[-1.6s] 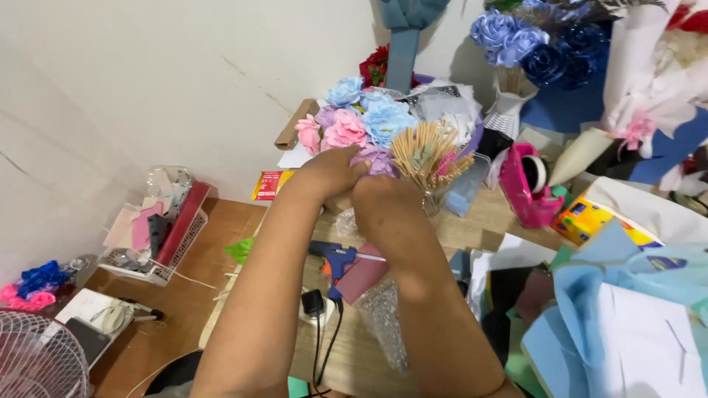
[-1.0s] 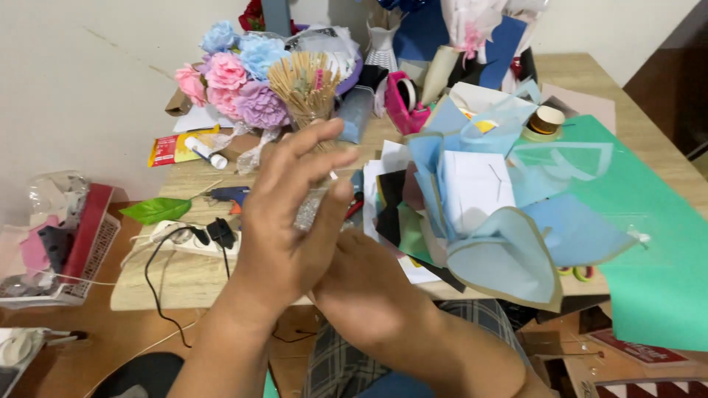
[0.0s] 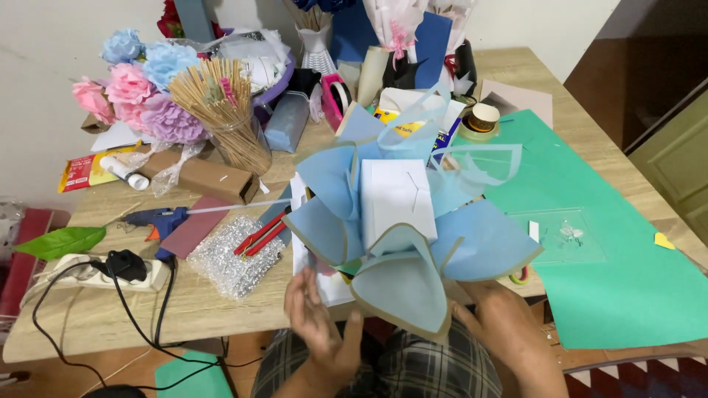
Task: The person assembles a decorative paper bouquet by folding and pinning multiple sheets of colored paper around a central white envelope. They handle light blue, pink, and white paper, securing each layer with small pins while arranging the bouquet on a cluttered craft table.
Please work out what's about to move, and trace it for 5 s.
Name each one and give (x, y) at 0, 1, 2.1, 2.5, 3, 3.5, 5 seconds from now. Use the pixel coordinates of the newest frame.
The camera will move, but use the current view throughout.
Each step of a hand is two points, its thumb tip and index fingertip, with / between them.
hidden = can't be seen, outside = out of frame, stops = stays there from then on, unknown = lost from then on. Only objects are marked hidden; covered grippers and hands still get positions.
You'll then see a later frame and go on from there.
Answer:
light blue paper bouquet with white center: (400, 212) (409, 207) (404, 193) (396, 187) (386, 199) (344, 174) (386, 193)
silver sequin mesh piece: hidden hidden (327, 202) (327, 202) (327, 202) (327, 202) (365, 253)
left hand: (354, 314)/(302, 295) (365, 286)/(365, 271) (362, 287)/(363, 271) (361, 286)/(361, 275) (362, 290)/(357, 271) (355, 286)/(353, 274) (385, 295)/(371, 272)
right hand: (449, 306)/(448, 272) (381, 252)/(398, 245) (431, 244)/(451, 196) (431, 227)/(433, 195) (435, 237)/(439, 194) (410, 235)/(415, 199) (396, 273)/(415, 243)

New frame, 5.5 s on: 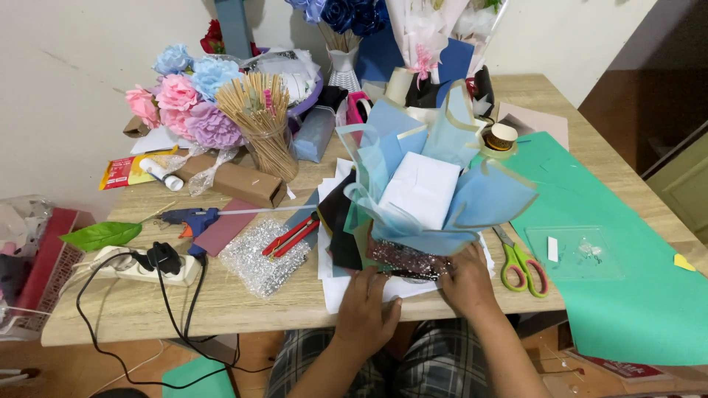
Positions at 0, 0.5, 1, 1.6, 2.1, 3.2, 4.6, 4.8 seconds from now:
silver sequin mesh piece: (407, 262) (418, 265) (415, 263) (418, 272) (422, 279) (409, 286) (379, 285) (377, 282)
clear tape scrap: hidden hidden hidden hidden hidden hidden (493, 274) (550, 277)
left hand: (399, 298)/(387, 277) (403, 262)/(399, 252) (399, 258)/(405, 256) (406, 249)/(376, 220) (406, 242)/(370, 212) (403, 246)/(358, 200) (374, 297)/(372, 292) (370, 292)/(370, 290)
right hand: (445, 271)/(442, 255) (452, 267)/(452, 263) (415, 256)/(429, 272) (415, 258)/(418, 272) (410, 266)/(411, 268) (402, 301)/(405, 301) (503, 291)/(510, 292) (561, 280)/(564, 281)

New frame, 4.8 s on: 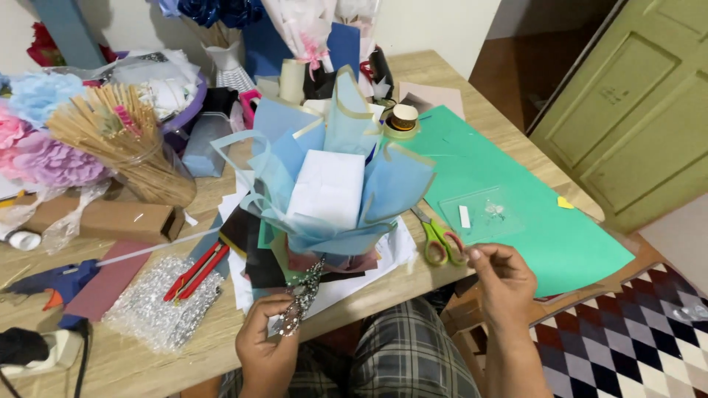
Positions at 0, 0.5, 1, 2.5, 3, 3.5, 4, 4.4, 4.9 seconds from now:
silver sequin mesh piece: (302, 296) (319, 300) (328, 309) (367, 320) (343, 321) (154, 293) (176, 281) (171, 282) (170, 283)
clear tape scrap: (460, 253) (495, 203) (494, 208) (494, 208) (494, 208) hidden hidden hidden hidden
left hand: (296, 309)/(295, 307) (310, 314)/(309, 310) (324, 316)/(324, 311) (332, 315)/(327, 326) (324, 326)/(322, 322) (133, 313)/(132, 309) (149, 307)/(153, 307) (170, 305)/(175, 307) (183, 305)/(182, 300)
right hand: (474, 248)/(477, 248) (503, 205)/(502, 208) (503, 205)/(515, 201) (390, 309)/(401, 303) (364, 309)/(373, 304) (247, 303)/(243, 291) (213, 266)/(204, 266) (215, 272)/(200, 270) (217, 260)/(198, 258)

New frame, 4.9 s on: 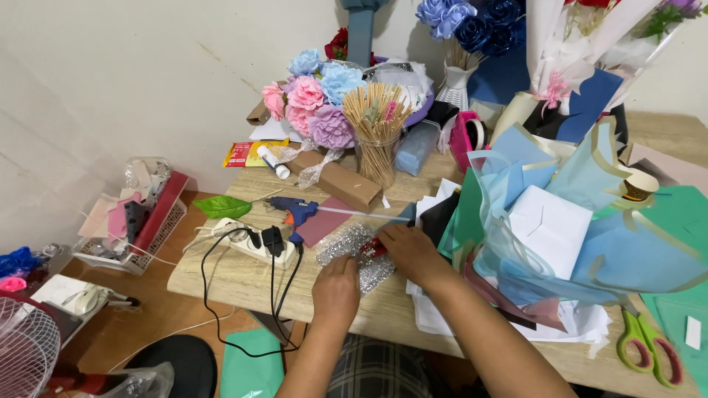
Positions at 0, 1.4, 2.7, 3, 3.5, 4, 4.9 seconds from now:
light blue paper bouquet with white center: (551, 230) (551, 230) (505, 222) (499, 224) (497, 226) (497, 227) (493, 231)
silver sequin mesh piece: (354, 245) (412, 274) stops
dusty pink paper sheet: (524, 307) (524, 307) (524, 307) (522, 318) stops
left hand: (355, 267)/(355, 263) (501, 310)/(488, 273) (518, 295)/(465, 248) (517, 291)/(486, 260) (507, 289)/(490, 266) (510, 290)/(488, 266) (498, 298)/(483, 288)
right hand: (392, 245)/(379, 236) (561, 359)/(558, 340) (559, 293)/(558, 281) (539, 288)/(535, 285) (524, 300)/(532, 294) (541, 299)/(539, 292) (548, 301)/(540, 301)

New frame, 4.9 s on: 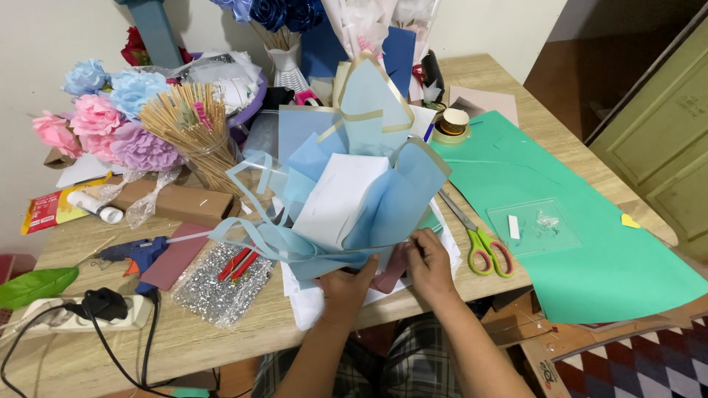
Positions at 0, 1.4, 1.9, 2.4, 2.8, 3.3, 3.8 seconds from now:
light blue paper bouquet with white center: (345, 199) (306, 205) (300, 204) (314, 204) (324, 209) (338, 211) (303, 209)
dusty pink paper sheet: (391, 271) (357, 290) (362, 285) (378, 282) (382, 287) (382, 279) (381, 272)
left hand: (371, 258)/(356, 254) (341, 252)/(313, 229) (333, 261)/(303, 243) (351, 262)/(315, 246) (353, 262)/(317, 245) (352, 265)/(324, 241) (339, 264)/(311, 255)
right hand: (410, 244)/(405, 246) (403, 255)/(405, 234) (397, 271)/(406, 236) (392, 254)/(396, 256) (393, 255)/(401, 245) (409, 258)/(412, 256) (404, 254)/(403, 230)

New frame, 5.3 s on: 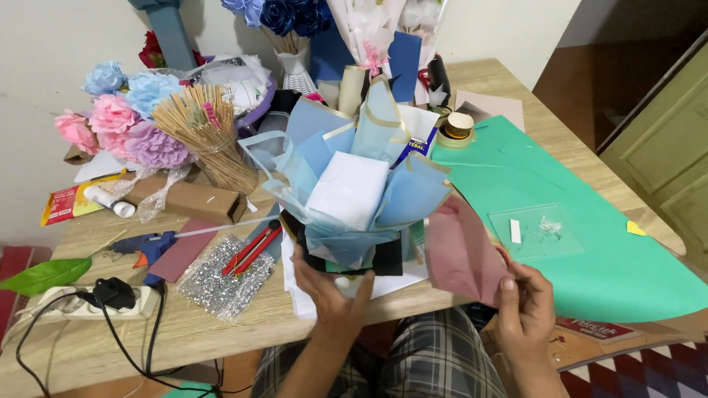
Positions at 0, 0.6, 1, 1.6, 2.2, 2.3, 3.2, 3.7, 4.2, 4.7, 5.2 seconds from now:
dusty pink paper sheet: (462, 252) (413, 318) (382, 315) (375, 321) (477, 277) (513, 308) (434, 281) (411, 281) (410, 278) (414, 270) (414, 278)
left hand: (375, 278)/(310, 260) (406, 295)/(399, 286) (393, 302)/(378, 273) (386, 305)/(355, 268) (431, 345)/(430, 322) (433, 336)/(436, 320) (423, 315)/(442, 314) (396, 303)/(407, 312) (396, 299)/(407, 296) (399, 293)/(412, 303) (405, 298)/(424, 301)
right hand: (509, 287)/(517, 267) (470, 359)/(493, 332) (447, 360)/(459, 327) (440, 343)/(442, 324) (456, 338)/(454, 330) (445, 348)/(443, 338) (443, 335)/(440, 334) (534, 281)/(530, 279) (563, 234)/(556, 237) (538, 250)/(543, 245) (440, 328)/(452, 320)

